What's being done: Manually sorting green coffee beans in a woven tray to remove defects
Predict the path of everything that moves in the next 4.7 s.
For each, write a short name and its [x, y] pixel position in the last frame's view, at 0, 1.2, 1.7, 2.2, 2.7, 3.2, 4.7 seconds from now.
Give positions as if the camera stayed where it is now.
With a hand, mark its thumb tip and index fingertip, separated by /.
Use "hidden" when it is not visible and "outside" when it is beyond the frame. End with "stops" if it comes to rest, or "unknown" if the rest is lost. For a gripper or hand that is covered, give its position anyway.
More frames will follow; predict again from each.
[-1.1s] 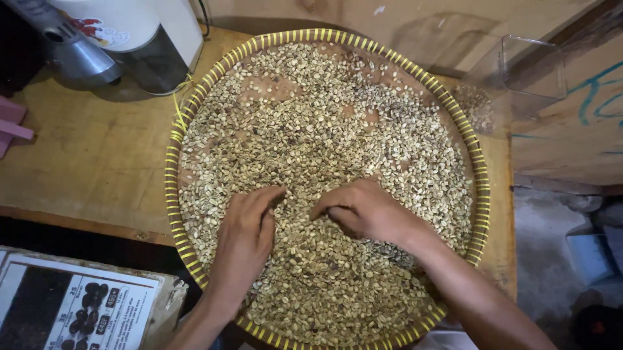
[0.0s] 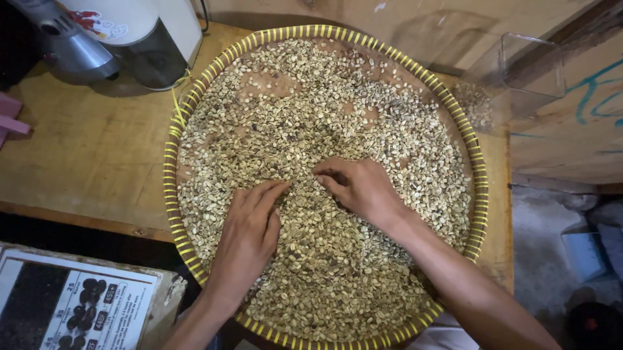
left hand: [272, 215]/[285, 182] [272, 215]/[283, 183] [270, 217]/[280, 181] [277, 208]/[287, 179] [281, 213]/[290, 187] [262, 206]/[269, 185] [295, 221]/[304, 199]
right hand: [320, 180]/[312, 174] [333, 101]/[333, 107] [316, 205]/[316, 206] [365, 148]/[346, 142] [330, 157]/[316, 151] [280, 176]/[278, 179] [355, 156]/[351, 156]

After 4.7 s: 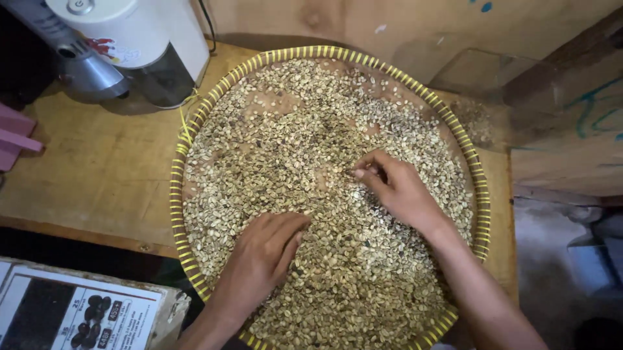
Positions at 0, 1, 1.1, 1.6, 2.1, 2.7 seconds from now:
small bunch of green coffee beans: hidden [373, 166] [364, 188] [353, 222] [352, 220] hidden
left hand: [299, 239]/[308, 217] [308, 246]/[310, 235] [313, 243]/[315, 232] [308, 244]/[312, 227] stops
right hand: [357, 175]/[353, 174] [362, 177]/[356, 169] [353, 198]/[346, 196] [355, 233]/[336, 229] [349, 236]/[339, 236] [380, 166]/[368, 173]

